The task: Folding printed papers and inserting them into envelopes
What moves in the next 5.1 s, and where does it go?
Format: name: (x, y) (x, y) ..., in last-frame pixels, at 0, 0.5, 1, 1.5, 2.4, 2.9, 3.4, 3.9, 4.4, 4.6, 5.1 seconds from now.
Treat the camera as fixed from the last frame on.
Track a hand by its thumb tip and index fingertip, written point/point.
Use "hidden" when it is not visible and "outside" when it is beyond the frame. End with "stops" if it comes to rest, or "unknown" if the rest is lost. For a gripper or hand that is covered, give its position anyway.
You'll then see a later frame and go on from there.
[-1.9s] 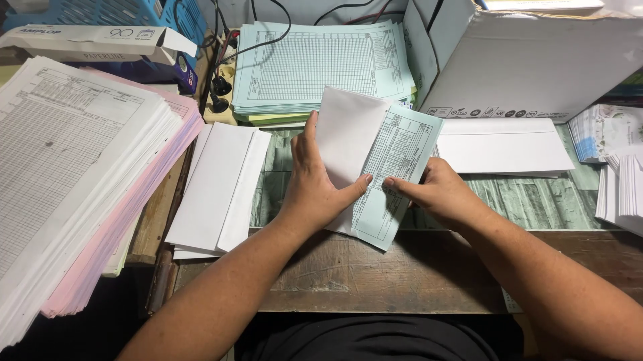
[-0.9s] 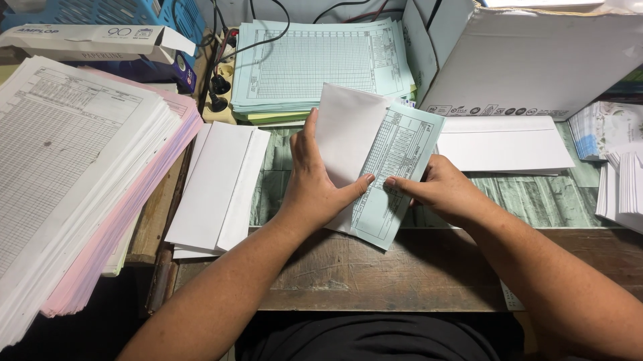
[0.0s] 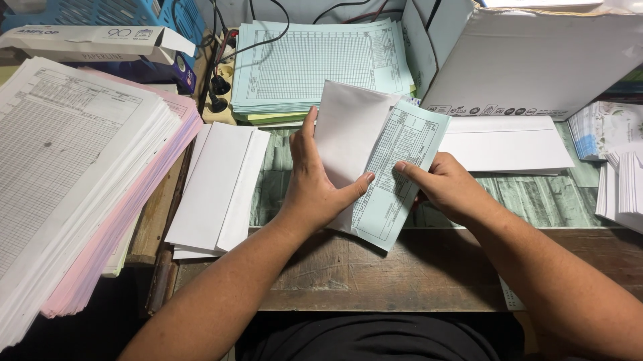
white envelope: (351, 152) (356, 160) (351, 162) (361, 165) (358, 166) (344, 178) (215, 192) stops
left hand: (371, 178)/(313, 108) (367, 174)/(317, 116) (333, 153)/(327, 126) (345, 158)/(346, 138) (354, 162)/(340, 149) (366, 210)/(331, 127) (251, 197)/(212, 156) (253, 197)/(207, 150) (257, 190)/(213, 148) stops
right hand: (395, 162)/(388, 172) (393, 163)/(396, 172) (410, 160)/(399, 146) (394, 173)/(388, 169) (419, 157)/(405, 161) (382, 202)/(349, 175) (380, 154)/(368, 126) (396, 107)/(384, 97) (398, 91)/(389, 86) (401, 83)/(404, 89) (395, 95)/(393, 99)

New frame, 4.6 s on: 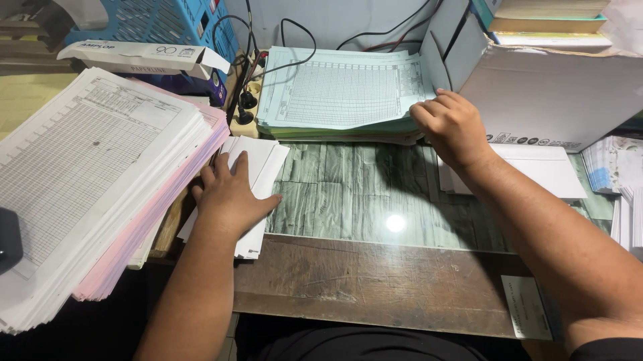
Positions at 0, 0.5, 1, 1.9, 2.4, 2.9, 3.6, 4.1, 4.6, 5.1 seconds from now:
light blue printed form: (345, 88) (341, 86) (341, 85) (342, 87) (342, 86) (342, 89) (353, 106) (349, 104) stops
left hand: (280, 195)/(241, 156) (279, 196)/(243, 158) (277, 197)/(243, 158) (280, 198)/(245, 158) (279, 198)/(244, 159) (280, 198)/(246, 160) (297, 175)/(292, 139) (353, 139)/(363, 129) (354, 132)/(360, 134) (368, 126)/(367, 125)
right hand: (420, 107)/(422, 113) (413, 118)/(411, 121) (413, 112)/(409, 111) (413, 111)/(415, 115) (413, 116)/(407, 112) (406, 113)/(404, 114) (418, 122)/(423, 127) (413, 128)/(410, 126) (417, 128)/(418, 115) (430, 126)/(426, 124)

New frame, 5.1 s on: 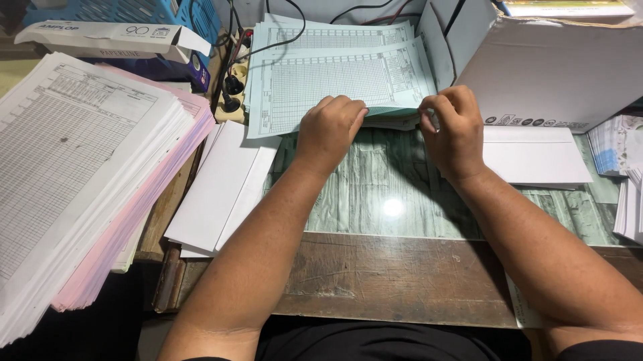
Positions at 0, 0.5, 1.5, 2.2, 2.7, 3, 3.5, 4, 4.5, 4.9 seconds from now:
light blue printed form: (338, 84) (339, 84) (421, 143) (393, 215) (379, 196) (384, 214) (382, 215) (355, 218) stops
left hand: (362, 111)/(361, 110) (356, 90)/(355, 86) (404, 139)/(408, 126) (399, 191)/(400, 158) (378, 237)/(384, 199) (383, 228)/(384, 184) (386, 243)/(383, 187) (368, 265)/(377, 193) (383, 270)/(371, 174) (383, 270)/(371, 175)
right hand: (429, 109)/(425, 107) (407, 120)/(401, 114) (457, 145)/(509, 23) (455, 180)/(450, 159) (462, 173)/(476, 132) (458, 200)/(472, 144) (464, 192)/(459, 171) (412, 232)/(412, 205) (398, 238)/(399, 205) (395, 236)/(395, 204)

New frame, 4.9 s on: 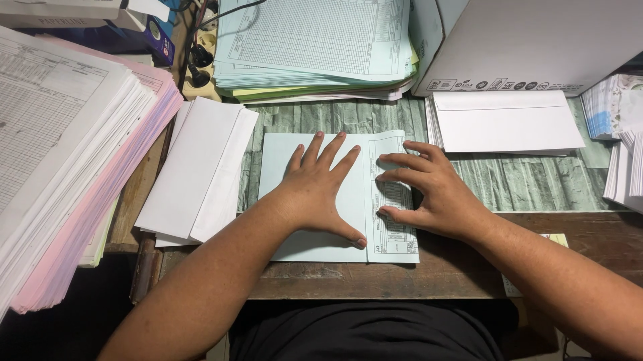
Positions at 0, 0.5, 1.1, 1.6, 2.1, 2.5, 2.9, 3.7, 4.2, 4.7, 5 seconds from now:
left hand: (369, 249)/(355, 151) (370, 250)/(356, 151) (373, 239)/(362, 153) (373, 250)/(362, 154) (374, 260)/(361, 152) (375, 261)/(360, 152) (375, 261)/(360, 152) (378, 242)/(359, 153) (376, 248)/(360, 148) (376, 247)/(361, 147) (377, 242)/(358, 152)
right hand: (381, 213)/(381, 180) (379, 211)/(377, 178) (378, 212)/(376, 178) (378, 216)/(377, 178) (375, 227)/(375, 175) (375, 227)/(375, 175) (374, 227)/(374, 174) (389, 245)/(387, 176) (427, 354)/(407, 265) (378, 224)/(396, 156) (369, 207)/(397, 149)

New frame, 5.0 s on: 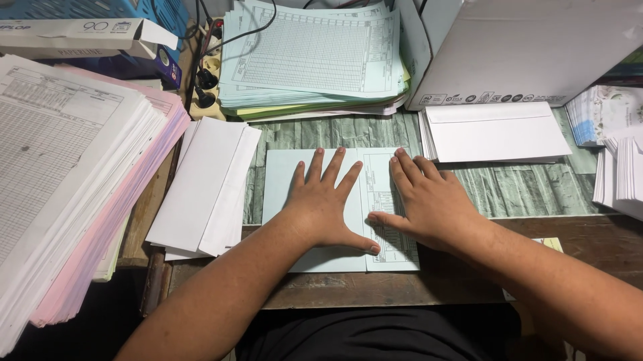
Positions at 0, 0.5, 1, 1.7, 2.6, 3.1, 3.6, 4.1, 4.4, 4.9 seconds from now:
light blue printed form: (340, 210) (337, 211) (341, 209) (354, 186) (379, 188) (359, 205) (354, 209) stops
left hand: (379, 251)/(358, 165) (377, 258)/(359, 161) (380, 251)/(363, 158) (403, 226)/(372, 120) (368, 202)/(368, 168) (369, 225)/(366, 176) (355, 200)/(365, 155) (358, 216)/(355, 170) (361, 230)/(354, 170) (361, 229)/(354, 168)
right hand: (370, 217)/(395, 161) (454, 328)/(414, 283) (375, 211)/(381, 153) (399, 199)/(426, 129) (430, 205)/(419, 197) (405, 205)/(411, 162) (384, 220)/(379, 201) (384, 221)/(383, 184) (387, 229)/(384, 183) (392, 234)/(386, 183)

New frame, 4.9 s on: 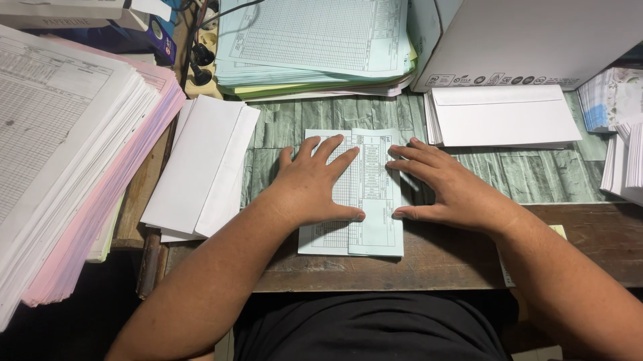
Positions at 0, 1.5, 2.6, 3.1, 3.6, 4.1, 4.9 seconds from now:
left hand: (361, 213)/(355, 151) (361, 220)/(353, 153) (364, 227)/(354, 148) (364, 227)/(354, 147) (363, 228)/(352, 148) (362, 222)/(352, 151) (370, 211)/(356, 125)
right hand: (392, 219)/(388, 167) (394, 222)/(387, 166) (390, 234)/(387, 154) (398, 279)/(394, 197) (409, 256)/(389, 202) (368, 185)/(376, 129) (396, 161)/(413, 108)

